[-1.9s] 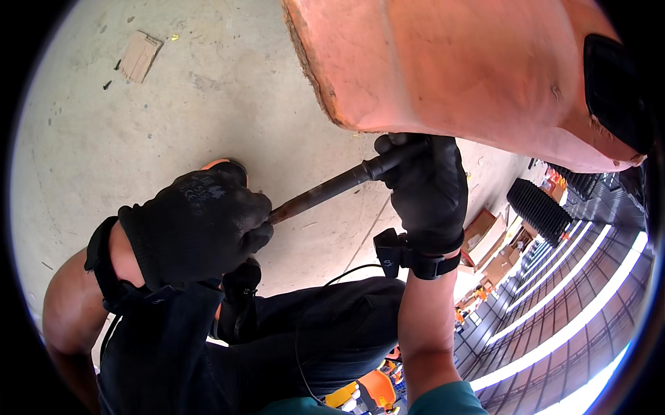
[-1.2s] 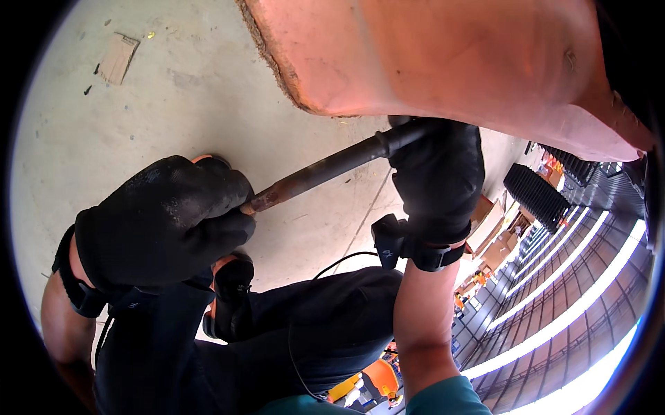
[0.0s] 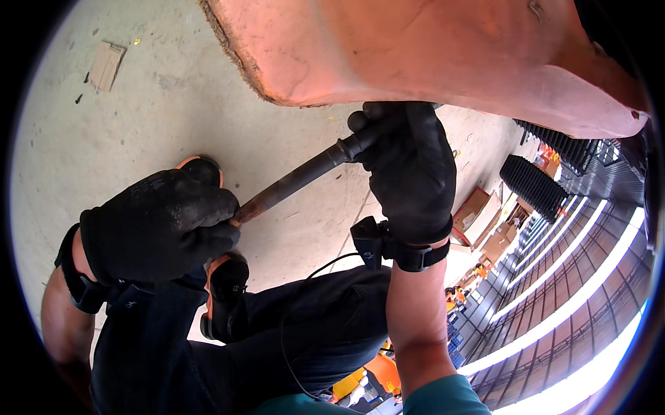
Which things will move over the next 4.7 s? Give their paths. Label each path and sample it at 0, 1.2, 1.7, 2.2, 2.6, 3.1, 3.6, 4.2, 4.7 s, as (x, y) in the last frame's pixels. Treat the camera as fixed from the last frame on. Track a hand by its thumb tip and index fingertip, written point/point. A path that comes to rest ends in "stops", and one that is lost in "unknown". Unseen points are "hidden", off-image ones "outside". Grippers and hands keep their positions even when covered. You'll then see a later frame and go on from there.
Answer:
rusty dark metal axle rod: (366, 138) (394, 140) (381, 140) (381, 157) (392, 162) (401, 172) (552, 228) (595, 171) (591, 140)
left hand: (219, 236)/(218, 226) (230, 233)/(236, 223) (224, 238)/(226, 229) (245, 253)/(237, 250) (254, 264)/(242, 261) (242, 220)/(248, 204) (467, 158)/(494, 85) (394, 64)/(423, 58) (389, 71)/(439, 74)
right hand: (434, 105)/(384, 96) (466, 117)/(426, 96) (458, 109)/(413, 92) (444, 122)/(395, 108) (465, 124)/(413, 106) (422, 153)/(388, 146) (565, 244)/(568, 223) (608, 183)/(601, 167) (608, 144)/(591, 129)

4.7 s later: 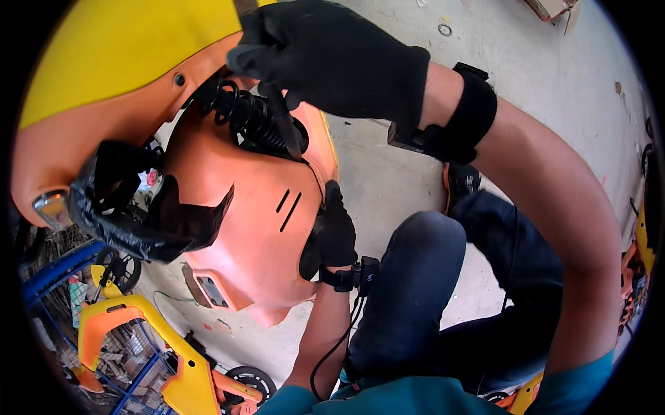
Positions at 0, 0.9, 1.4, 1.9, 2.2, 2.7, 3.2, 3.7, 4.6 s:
rusty dark metal axle rod: (268, 88) (217, 81) (222, 100) (300, 101) (313, 92) (325, 88) (335, 86) (341, 83) (404, 86)
left hand: (331, 206)/(325, 181) (329, 220)/(325, 202) (337, 216)/(328, 198) (363, 200)/(350, 183) (360, 191)/(343, 180) (365, 197)/(345, 193) (390, 213)/(338, 191) (387, 212)/(334, 186) (346, 211)/(349, 185)
right hand: (235, 66)/(257, 64) (259, 124)/(244, 102) (258, 126)/(245, 113) (281, 82)/(295, 74) (278, 66)/(295, 64) (281, 50)/(287, 55) (290, 56)/(295, 50) (309, 57)/(306, 51) (393, 51)/(383, 53)

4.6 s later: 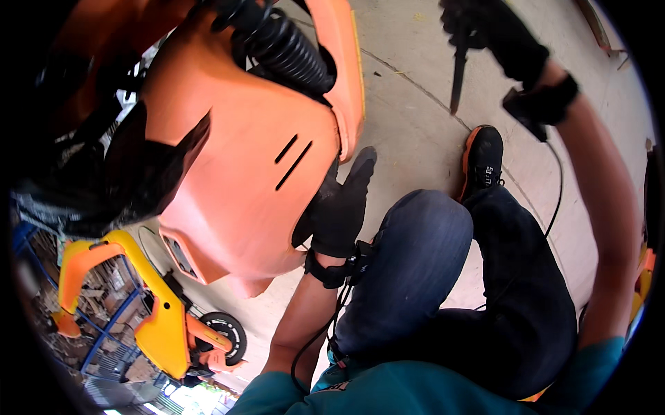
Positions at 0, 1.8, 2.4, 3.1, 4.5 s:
rusty dark metal axle rod: (461, 50) (444, 98) stops
left hand: (361, 171)/(373, 142) (355, 161)/(348, 136) (321, 179)/(302, 157) (324, 177)/(299, 153) (332, 163)/(335, 141)
right hand: (464, 5)/(448, 6) (345, 122)/(336, 106) (348, 121)/(326, 106) (341, 127)/(325, 105) (345, 127)/(330, 92)

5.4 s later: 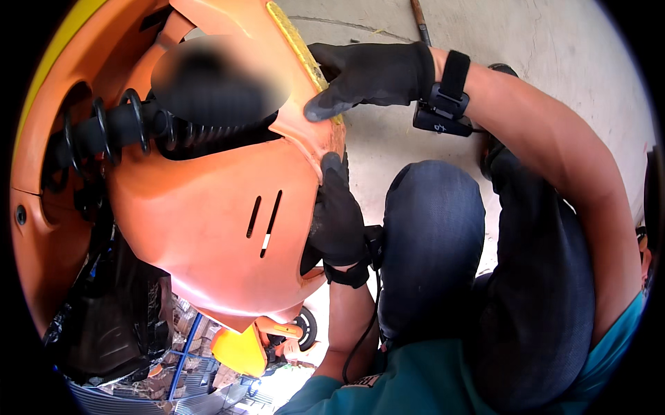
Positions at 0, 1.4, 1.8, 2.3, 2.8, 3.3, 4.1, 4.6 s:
rusty dark metal axle rod: (425, 36) (429, 63) (430, 54) stops
left hand: (330, 164)/(307, 162) (339, 163)/(302, 153) (345, 162)/(314, 147) (350, 156)/(316, 150) (353, 150)/(324, 144) (348, 149)/(313, 143) (350, 166)/(327, 153) (346, 162)/(321, 150)
right hand: (311, 121)/(298, 72) (418, 46)/(426, 27) (233, 6)/outside (214, 14)/outside (201, 10)/outside (197, 23)/outside (183, 25)/outside (339, 54)/(311, 90)

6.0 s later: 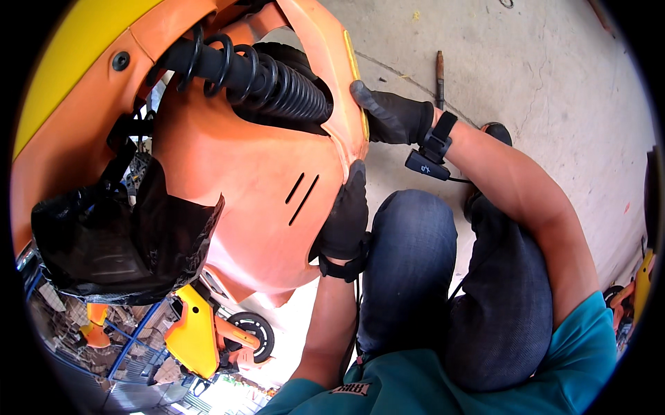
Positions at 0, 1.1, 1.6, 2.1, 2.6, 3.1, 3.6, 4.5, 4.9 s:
left hand: (358, 180)/(341, 165) (393, 172)/(353, 149) (397, 183)/(387, 159) (395, 177)/(369, 158) (395, 183)/(352, 161) (378, 181)/(329, 170) (362, 162)/(344, 154) (361, 167)/(344, 159) (357, 164)/(338, 154)
right hand: (357, 82)/(324, 110) (453, 85)/(464, 84) (462, 112)/(465, 109) (442, 129)/(453, 127) (397, 111)/(407, 112) (372, 134)/(383, 137) (364, 145)/(375, 144) (358, 140)/(370, 137) (360, 152)/(367, 148)

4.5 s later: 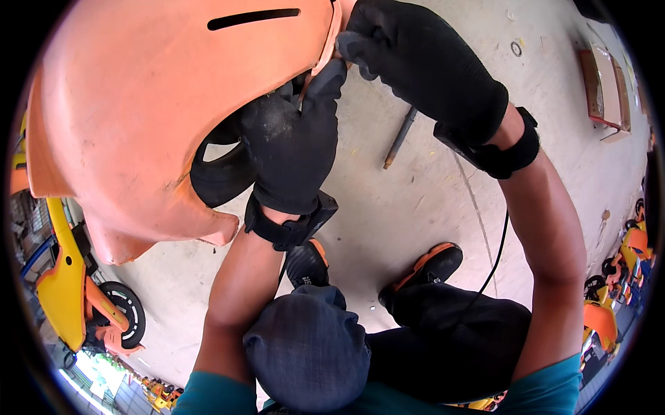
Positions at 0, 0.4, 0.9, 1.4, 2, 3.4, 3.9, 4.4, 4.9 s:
rusty dark metal axle rod: (410, 117) (410, 117) (410, 117) (410, 117) (410, 117) (431, 106) (466, 74) (388, 56) (376, 74)
left hand: (339, 77)/(318, 63) (333, 73)/(311, 55) (321, 63)/(299, 44) (318, 79)/(295, 67) (311, 82)/(292, 89) (304, 60)/(263, 36) (307, 68)/(278, 38) (320, 68)/(298, 39) (316, 63)/(294, 39)
right hand: (353, 42)/(368, 49) (359, 44)/(368, 46) (358, 37)/(365, 37) (340, 20)/(340, 20) (335, 19)/(320, 17) (414, 98)/(422, 101) (417, 90)/(410, 86) (361, 76)/(351, 75) (350, 96)/(349, 96)

